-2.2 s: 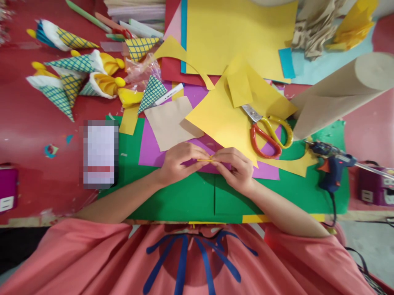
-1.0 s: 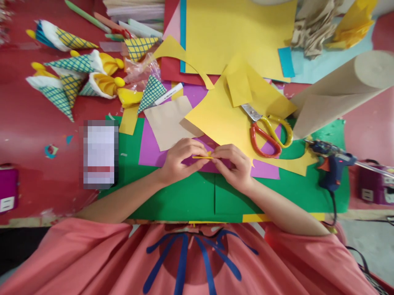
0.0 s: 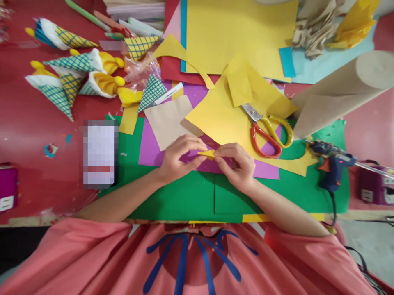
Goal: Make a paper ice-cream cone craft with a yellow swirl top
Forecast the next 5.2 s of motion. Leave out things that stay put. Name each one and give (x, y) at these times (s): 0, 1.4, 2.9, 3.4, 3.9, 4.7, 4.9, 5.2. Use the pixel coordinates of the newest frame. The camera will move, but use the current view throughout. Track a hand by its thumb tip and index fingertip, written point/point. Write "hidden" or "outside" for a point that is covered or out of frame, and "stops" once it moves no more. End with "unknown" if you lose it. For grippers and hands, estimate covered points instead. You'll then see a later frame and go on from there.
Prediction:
right hand: (216, 158)/(215, 158) (213, 157)/(212, 155) (212, 157)/(211, 155) (211, 159)/(210, 159) (216, 154)/(215, 153) (214, 149)/(213, 149) (212, 153)/(208, 153) (210, 156)/(207, 150)

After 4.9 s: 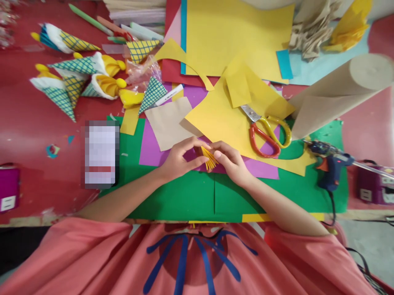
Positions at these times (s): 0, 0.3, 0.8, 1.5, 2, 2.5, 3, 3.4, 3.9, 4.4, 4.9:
left hand: (209, 159)/(209, 149) (208, 157)/(207, 145) (203, 152)/(206, 143) (209, 159)/(207, 144) (201, 150)/(203, 147) (202, 154)/(204, 154) (205, 154)/(203, 156) (206, 154)/(203, 158) (208, 156)/(202, 163) (210, 159)/(202, 163) (204, 157)/(205, 166)
right hand: (212, 153)/(208, 153) (209, 156)/(206, 150) (213, 150)/(208, 151) (205, 165)/(207, 150) (212, 154)/(209, 151) (202, 165)/(206, 157) (209, 156)/(208, 160) (209, 155)/(209, 160) (211, 152)/(212, 157) (213, 150)/(213, 156) (212, 160)/(212, 165)

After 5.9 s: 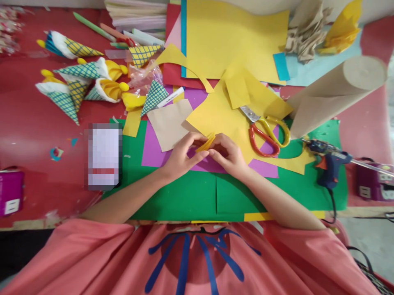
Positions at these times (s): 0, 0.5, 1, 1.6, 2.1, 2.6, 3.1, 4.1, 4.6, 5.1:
small folded yellow paper: (206, 143) (208, 143) (206, 146) (211, 147) (211, 145) (211, 147) stops
left hand: (209, 153)/(208, 141) (206, 151)/(206, 138) (202, 148)/(205, 141) (206, 150)/(205, 149) (206, 148)/(197, 142) (207, 149)/(203, 153) (206, 149)/(201, 157) (202, 148)/(198, 155) (203, 153)/(203, 141) (202, 153)/(205, 144)
right hand: (208, 150)/(211, 150) (204, 158)/(211, 150) (211, 151)/(208, 150) (214, 150)/(212, 148) (211, 148)/(221, 137) (211, 149)/(218, 131) (210, 146)/(219, 154) (210, 150)/(219, 155) (213, 145)/(220, 152) (212, 147)/(218, 153)

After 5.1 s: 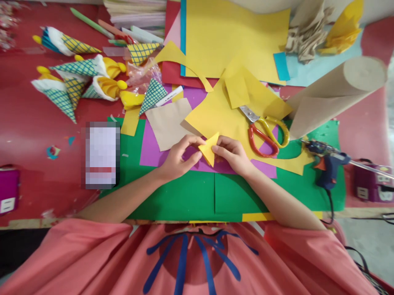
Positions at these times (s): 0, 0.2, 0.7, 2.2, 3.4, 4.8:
left hand: (201, 153)/(203, 144) (200, 151)/(204, 149) (203, 151)/(202, 143) (203, 149)/(199, 147) (206, 150)/(204, 151) (199, 141)/(200, 149)
right hand: (210, 147)/(217, 153) (209, 149)/(215, 155) (205, 154)/(210, 154) (211, 145)/(218, 153) (208, 150)/(210, 156) (209, 150)/(207, 150)

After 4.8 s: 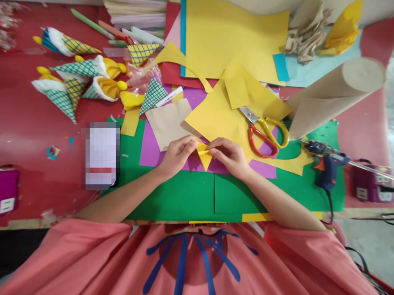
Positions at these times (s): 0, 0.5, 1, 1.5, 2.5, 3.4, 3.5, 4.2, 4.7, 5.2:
left hand: (199, 142)/(200, 149) (205, 152)/(203, 145) (204, 150)/(204, 145) (203, 150)/(203, 148) (205, 150)/(203, 145) (204, 153)/(207, 150) (207, 155)/(208, 150) (206, 150)/(205, 146) stops
right hand: (209, 151)/(207, 150) (209, 149)/(208, 147) (208, 149)/(209, 151) (209, 150)/(209, 149) (215, 146)/(208, 141) (210, 150)/(210, 148) stops

